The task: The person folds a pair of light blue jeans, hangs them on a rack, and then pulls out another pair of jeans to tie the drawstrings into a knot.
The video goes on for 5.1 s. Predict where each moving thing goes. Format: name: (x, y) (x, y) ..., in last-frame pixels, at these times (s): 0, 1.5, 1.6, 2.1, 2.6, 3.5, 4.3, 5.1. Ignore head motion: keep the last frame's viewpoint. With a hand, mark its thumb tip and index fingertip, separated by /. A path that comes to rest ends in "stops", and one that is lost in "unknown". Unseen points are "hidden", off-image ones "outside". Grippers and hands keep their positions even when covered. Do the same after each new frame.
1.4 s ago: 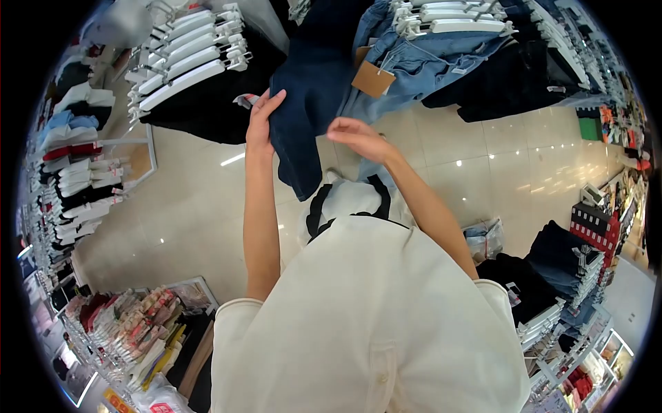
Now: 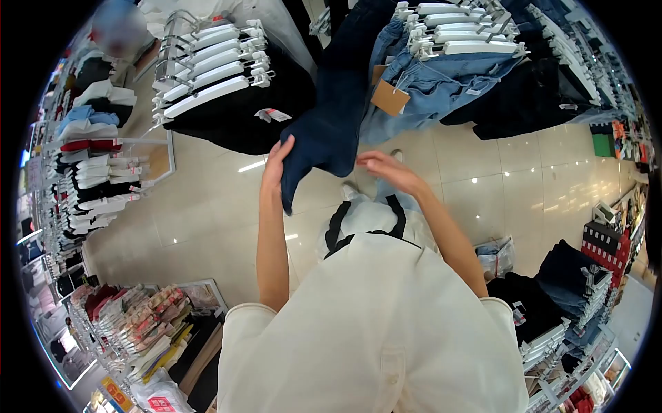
dark blue flared jeans: (339, 93) (346, 118) (347, 119) (340, 102) (344, 55) (378, 3) (378, 3) hidden
blue drawstring jeans: (385, 43) (385, 43) (385, 43) (385, 43) (385, 43) (390, 45) (388, 28) (414, 15)
bunch of light blue jeans on hangers: (440, 83) (440, 83) (440, 83) (440, 83) (440, 83) (440, 83) (437, 69) (490, 53)
left hand: (292, 137)/(299, 132) (339, 206)/(334, 198) (339, 207)/(333, 198) (335, 162)/(330, 152) (320, 41)/(317, 34) (373, 41)/(377, 45) (401, 38)/(403, 29) (383, 1)/outside
right hand: (370, 160)/(362, 156) (388, 201)/(390, 198) (389, 200)/(392, 195) (387, 186)/(392, 181) (396, 153)/(391, 148) (426, 149)/(421, 151) (396, 7)/(400, 3) (404, 35)/(419, 44)

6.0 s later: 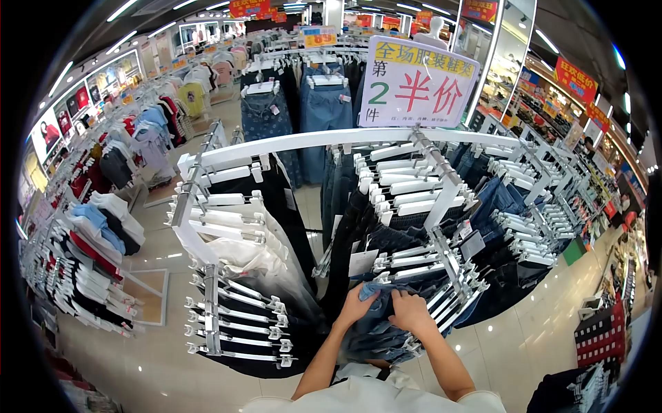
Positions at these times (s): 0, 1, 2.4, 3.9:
blue drawstring jeans: (379, 304) (378, 306) (393, 297) (341, 316)
left hand: (378, 292)/(376, 288) (377, 304)/(370, 306) (379, 297)/(376, 304) outside
right hand: (391, 320)/(396, 295) (326, 372)/(322, 363) (343, 406)/(339, 396) (398, 383)/(397, 383)

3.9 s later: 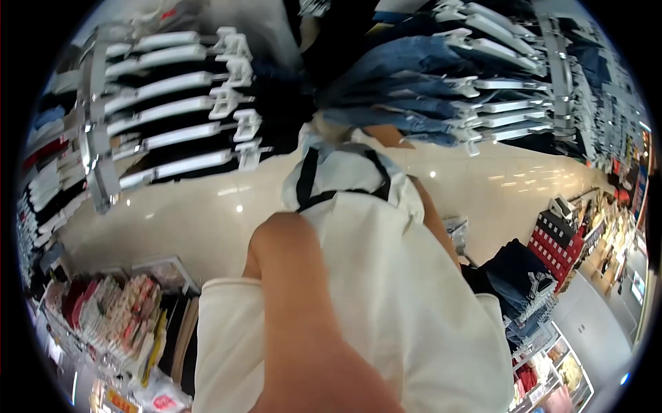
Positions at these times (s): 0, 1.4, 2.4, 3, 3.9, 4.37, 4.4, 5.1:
blue drawstring jeans: (403, 58) (431, 50) (426, 57) (427, 57) (442, 58) (445, 59) (446, 60) (443, 65)
bunch of light blue jeans on hangers: (434, 112) (457, 109) (443, 132) (440, 130) (435, 128) stops
left hand: outside (401, 52)/(393, 37) (389, 15)/(378, 18) (390, 32)/(378, 25) (416, 40)/(423, 28) (414, 39)/(419, 27) (415, 40)/(419, 28) (415, 53)/(410, 42)
right hand: (396, 176)/(393, 176) (373, 100)/(375, 92) (391, 139)/(394, 137) (388, 138)/(393, 134) (386, 136)/(390, 132) (386, 133)/(389, 128) stops

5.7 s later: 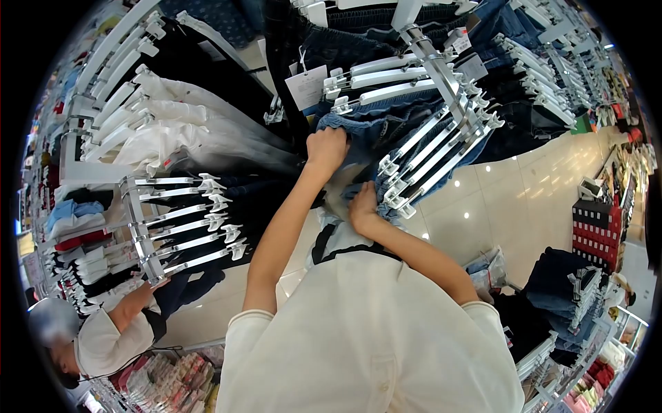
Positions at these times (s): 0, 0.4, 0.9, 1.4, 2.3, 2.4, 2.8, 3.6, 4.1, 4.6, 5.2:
blue drawstring jeans: (370, 130) (370, 134) (372, 133) (374, 132) (366, 127) (364, 127) (367, 127) (353, 128) (343, 133) (347, 131) (352, 137)
bunch of light blue jeans on hangers: (403, 182) (406, 181) (407, 181) (405, 180) (404, 181) (404, 181) (406, 180) (420, 180) (420, 173) stops
left hand: (347, 142)/(337, 138) (355, 147)/(340, 143) (358, 145)/(341, 146) (358, 146)/(343, 145) (339, 126)/(327, 125) (338, 126)/(326, 125) (341, 139)/(331, 135) (314, 118)/(310, 118) (318, 128)/(314, 123) (328, 129)/(322, 124) (342, 163)/(339, 164)
right hand: (353, 207)/(358, 200) (353, 207)/(358, 201) (353, 208)/(357, 201) (352, 205)/(357, 198) (354, 202)/(358, 198) (354, 202)/(358, 196) (354, 199)/(360, 195) (379, 162)/(398, 155) (368, 139)/(368, 137) (360, 146)/(367, 135) (351, 160)/(349, 161)

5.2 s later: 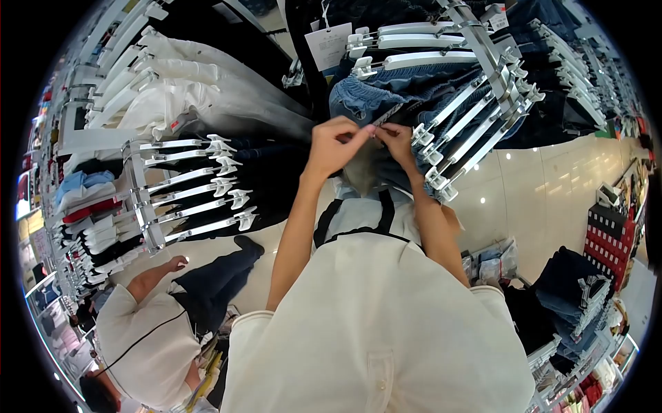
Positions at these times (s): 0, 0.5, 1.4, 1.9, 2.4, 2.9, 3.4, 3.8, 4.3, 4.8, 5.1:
blue drawstring jeans: (379, 103) (389, 94) (388, 90) (373, 91) (375, 87) (385, 85) (388, 88) (386, 94) (384, 95) (388, 99) (389, 100)
bunch of light blue jeans on hangers: (450, 147) (447, 150) (441, 148) (434, 145) (427, 139) (429, 137) (432, 141) (435, 146) (437, 148) stops
left hand: (366, 129)/(362, 130) (398, 110)/(407, 114) (392, 107)/(397, 106) (378, 111)/(380, 106) (366, 106)/(371, 100) (355, 93)/(359, 89) (364, 109)/(369, 105) (374, 120)/(379, 112) (378, 122)/(382, 116) (385, 126)/(390, 120) (393, 125)/(392, 123)
right hand: (375, 128)/(372, 129) (376, 168)/(376, 171) (371, 181)/(370, 180) (373, 168)/(390, 144) (350, 147)/(357, 159) (371, 139)/(400, 122) (379, 118)/(382, 113) (377, 130)/(380, 124) (385, 130)/(382, 128) (388, 143)/(385, 151) (389, 142)/(384, 145)

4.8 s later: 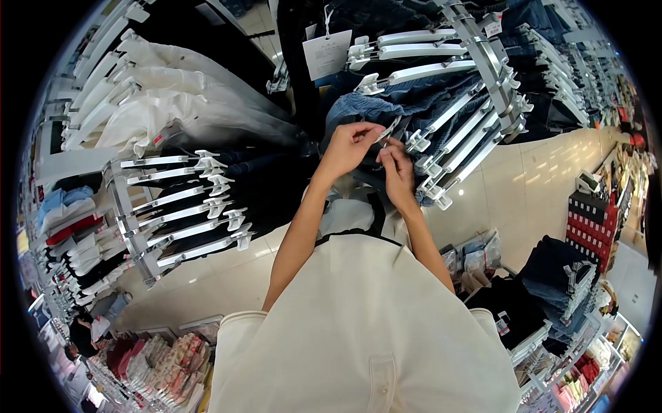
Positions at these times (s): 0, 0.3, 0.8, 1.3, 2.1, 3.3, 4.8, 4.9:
blue drawstring jeans: (383, 107) (384, 108) (380, 106) (379, 101) (379, 97) (370, 95) (443, 87) (444, 88)
bunch of light blue jeans on hangers: (437, 161) (434, 159) (433, 155) (435, 151) (426, 159) (395, 151) stops
left hand: (380, 135)/(383, 129) (388, 134)/(386, 132) (383, 132)/(381, 125) (373, 116)/(366, 114) (351, 70)/(344, 69) (360, 77)/(353, 77) (405, 103)/(395, 96) (408, 102)/(396, 97)
right hand: (383, 152)/(379, 160) (384, 152)/(378, 154) (382, 153)/(376, 148) (374, 157)/(377, 139) (388, 177)/(418, 160) (403, 211)/(403, 197) (514, 80)/(503, 77) (516, 82)/(505, 82)

